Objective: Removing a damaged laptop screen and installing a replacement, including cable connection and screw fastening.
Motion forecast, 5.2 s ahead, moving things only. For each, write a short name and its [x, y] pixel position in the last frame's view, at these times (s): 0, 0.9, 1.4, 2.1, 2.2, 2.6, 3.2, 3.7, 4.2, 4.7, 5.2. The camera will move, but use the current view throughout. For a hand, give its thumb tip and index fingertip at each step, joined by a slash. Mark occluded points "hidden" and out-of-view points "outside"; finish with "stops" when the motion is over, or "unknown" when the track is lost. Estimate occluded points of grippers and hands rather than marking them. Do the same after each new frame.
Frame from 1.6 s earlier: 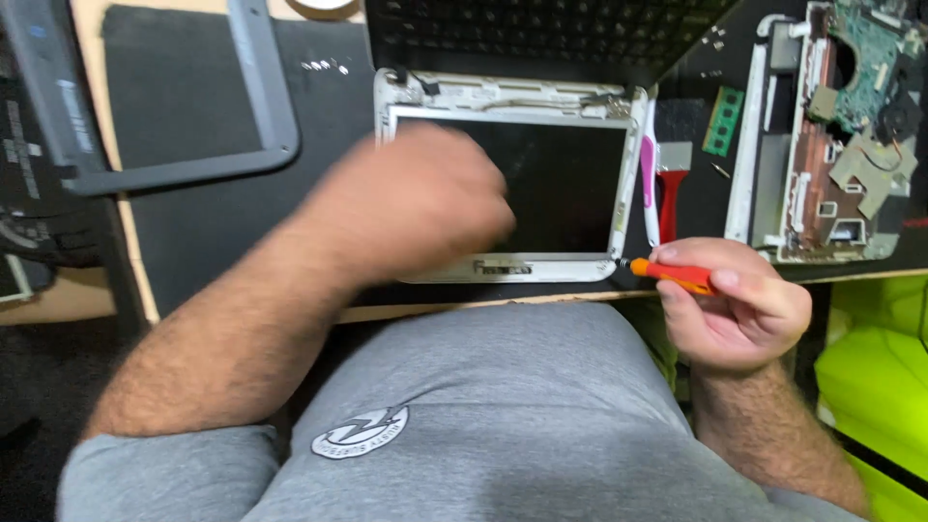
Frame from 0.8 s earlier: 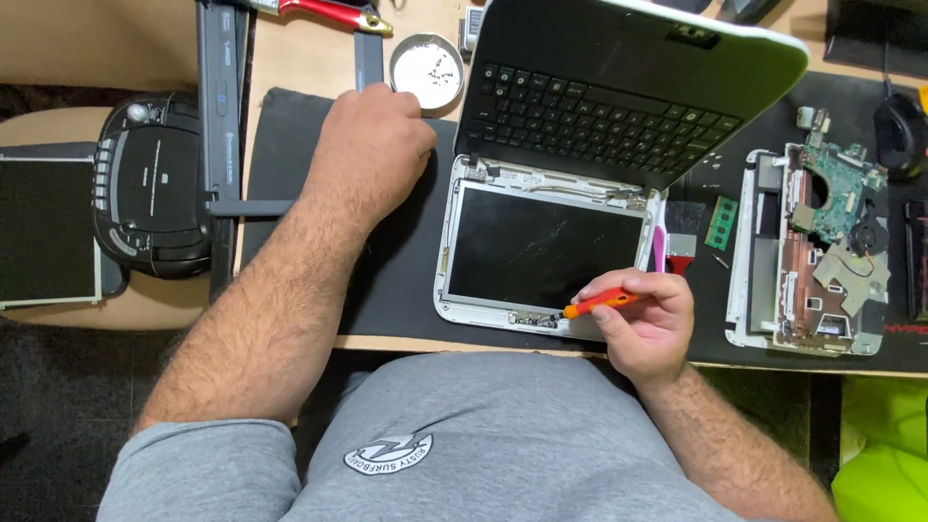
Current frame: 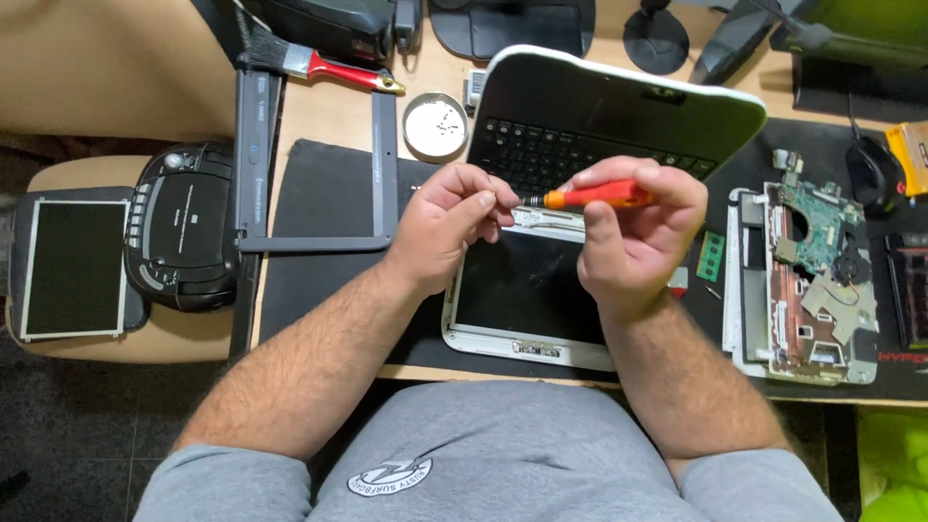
orange-handled screwdriver: [592, 196] [576, 204] [575, 202] [577, 203] [576, 203] [577, 208] [578, 216] [574, 215] [541, 203] [487, 213] [478, 214]
tiny screw: hidden [503, 202] [502, 202] [504, 203] [503, 203] [505, 207] [509, 221] [506, 224] [485, 213] hidden hidden
left hand: [491, 193]/[492, 189] [494, 198]/[497, 194] [494, 198]/[496, 195] [498, 200]/[502, 198] [497, 200]/[501, 198] [499, 206]/[505, 205] [504, 220]/[510, 220] [502, 224]/[506, 225] [436, 174]/[441, 167] [440, 227]/[447, 209] [450, 231]/[450, 218]
right hand: [596, 205]/[645, 178] [577, 216]/[619, 204] [578, 212]/[619, 200] [582, 214]/[623, 202] [583, 213]/[623, 202] [583, 219]/[622, 207] [568, 230]/[621, 193] [565, 227]/[612, 191] [530, 214]/[572, 177] [482, 225]/[489, 192] [471, 224]/[470, 193]

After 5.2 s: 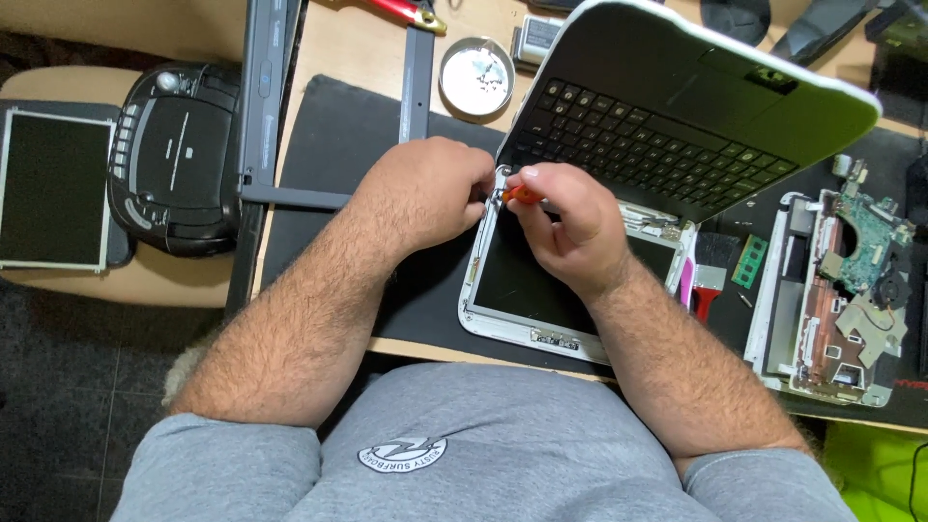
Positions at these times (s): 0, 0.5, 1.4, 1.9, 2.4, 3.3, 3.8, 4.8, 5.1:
orange-handled screwdriver: [522, 193] [522, 189] [522, 182] [509, 195] [523, 182] [519, 182] [550, 200] [760, 351] [757, 352]
dark grey screen bezel: [341, 90] [341, 90] [341, 90] [341, 90] [341, 90] [341, 90] [341, 90] [346, 117] [337, 110]
large red-handled paintbrush: [402, 9] [402, 9] [402, 9] [402, 9] [402, 9] [402, 9] [402, 9] [402, 9] [403, 32]
left hand: [482, 206]/[483, 191] [488, 205]/[483, 201] [483, 224]/[481, 188] [486, 224]/[481, 191] [486, 225]/[482, 194] [482, 224]/[473, 207] [486, 218]/[477, 202] [386, 240]/[380, 204] [378, 228]/[383, 202]
right hand: [510, 202]/[519, 168] [487, 208]/[484, 193] [494, 194]/[522, 165] [496, 204]/[512, 191] [499, 193]/[529, 170] [495, 194]/[513, 179] [520, 206]/[541, 192] [740, 346]/[782, 325] [732, 348]/[769, 328]

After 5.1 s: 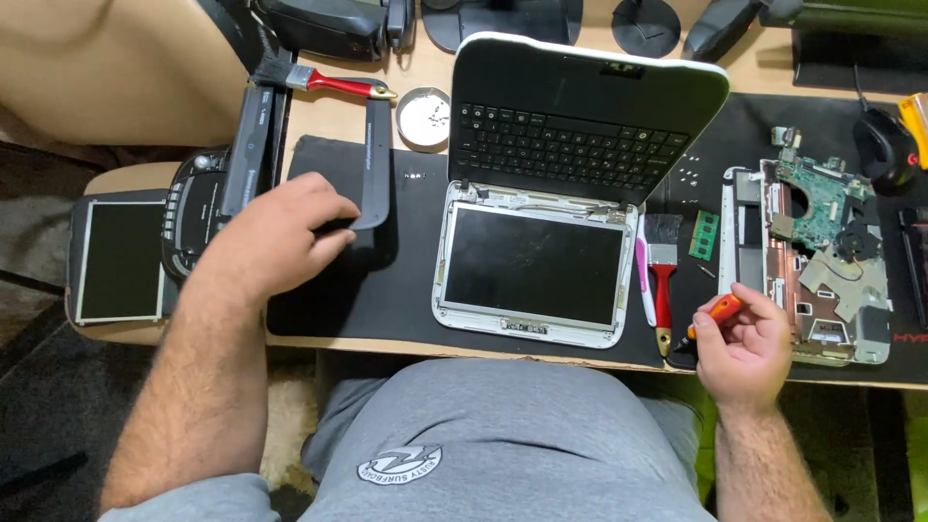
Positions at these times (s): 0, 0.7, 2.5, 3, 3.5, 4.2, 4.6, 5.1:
orange-handled screwdriver: [718, 312] [715, 313] [684, 286] stops
dark grey screen bezel: [309, 151] [262, 98] hidden [215, 262] [213, 381] [194, 414] [320, 345] [551, 320]
large red-handled paintbrush: [318, 80] [314, 102] hidden [476, 264] [478, 240] [299, 118] [307, 123] [307, 123]
left hand: [349, 237]/[355, 218] [259, 79]/[248, 86] unknown
right hand: [700, 315]/[731, 289] [699, 316]/[731, 290] [670, 305]/[698, 261] [533, 351]/[555, 208] [505, 301]/[485, 283] [294, 181]/[283, 112] [499, 219]/[465, 202] [645, 359]/[647, 304]

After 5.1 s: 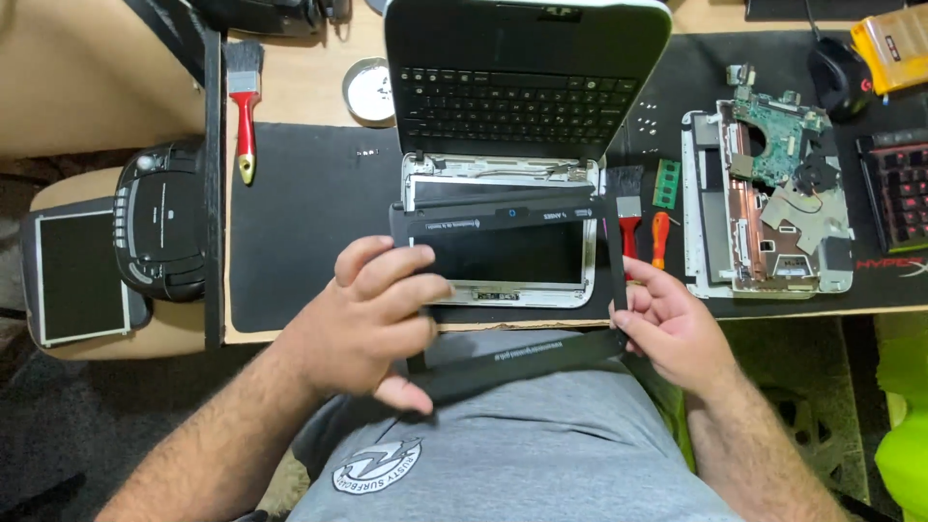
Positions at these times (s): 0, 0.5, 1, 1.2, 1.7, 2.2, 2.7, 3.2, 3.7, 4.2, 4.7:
dark grey screen bezel: [510, 290] [501, 241] [504, 232] [506, 231] [504, 230] [504, 231] [500, 230] stops
left hand: [421, 417]/[413, 337] [430, 325]/[411, 271] [424, 307]/[416, 275] [427, 307]/[420, 279] [432, 300]/[418, 276] [435, 304]/[420, 279] [442, 287]/[449, 291] [452, 307]/[450, 302] [463, 311]/[460, 306] [424, 295]/[414, 292] [401, 292]/[393, 245]
right hand: [618, 318]/[616, 263] [600, 291]/[613, 232] [585, 284]/[577, 268] [573, 302]/[578, 277] [570, 302]/[578, 278] [569, 300]/[577, 277] [556, 309]/[554, 303] [544, 309]/[542, 299] [531, 305]/[529, 298] [552, 316]/[549, 307] [564, 322]/[554, 305]

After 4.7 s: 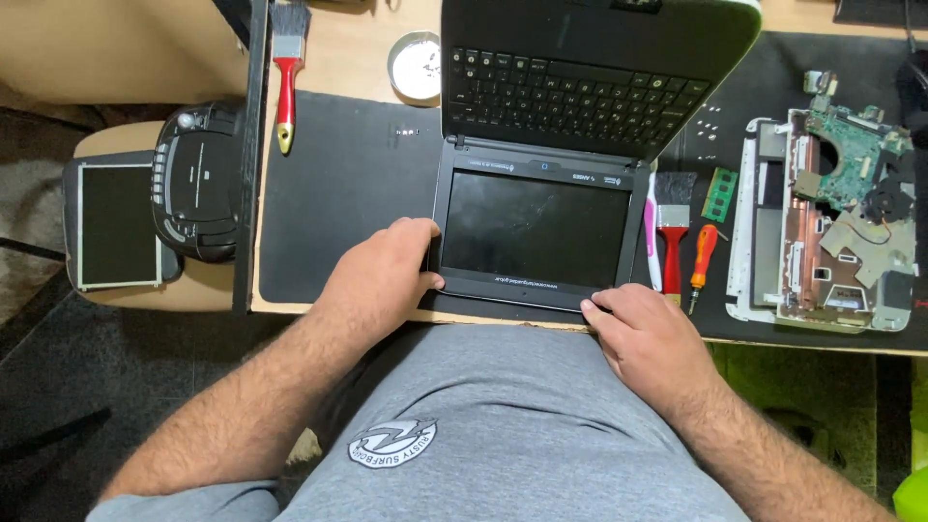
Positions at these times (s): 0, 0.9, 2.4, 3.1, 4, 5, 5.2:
dark grey screen bezel: [536, 228] [537, 224] [553, 199] [551, 207] [542, 216] [535, 225] [534, 225]
white and black laptop: [548, 148] [548, 148] [557, 124] [559, 127] [557, 135] [554, 149] [553, 149]
left hand: [433, 282]/[430, 233] [439, 292]/[441, 235] [442, 248]/[438, 241] [440, 210]/[436, 213] [442, 173]/[438, 183] [465, 170]/[456, 142] [466, 146]/[438, 102]
right hand: [595, 329]/[586, 310] [597, 321]/[597, 304] [661, 269]/[662, 276] [649, 255]/[663, 256] [640, 233]/[644, 238] [625, 239]/[622, 219] [613, 235]/[619, 194]

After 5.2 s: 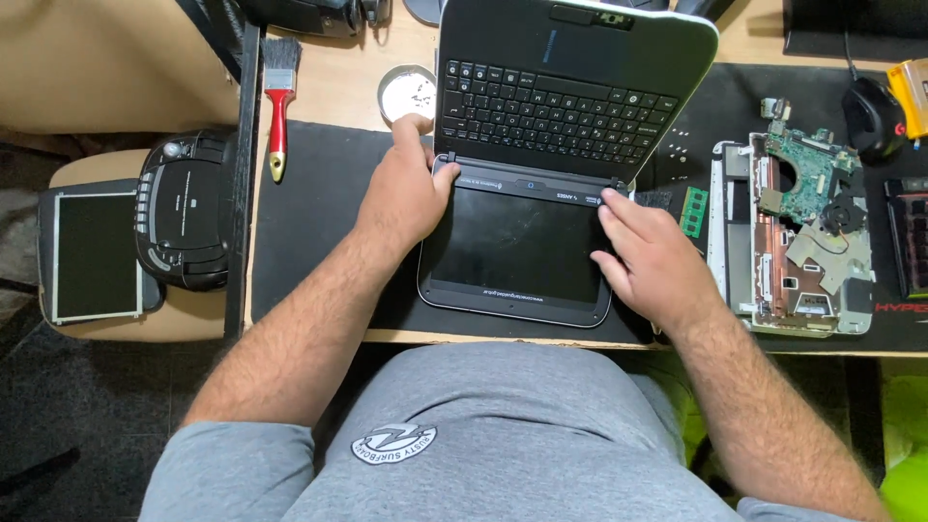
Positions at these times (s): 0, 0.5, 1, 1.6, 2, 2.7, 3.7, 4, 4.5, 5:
left hand: [453, 168]/[425, 128] [445, 174]/[450, 129] [447, 175]/[452, 152] [431, 175]/[447, 133] [418, 194]/[445, 144] [439, 171]/[438, 172] [440, 166]/[454, 143] stops
right hand: [596, 249]/[599, 211] [576, 243]/[580, 194] [516, 242]/[513, 189] [459, 232]/[454, 181] [442, 231]/[439, 175] [437, 250]/[425, 216] [594, 241]/[617, 195] [595, 240]/[612, 197] [586, 233]/[592, 191] [549, 231]/[555, 188]

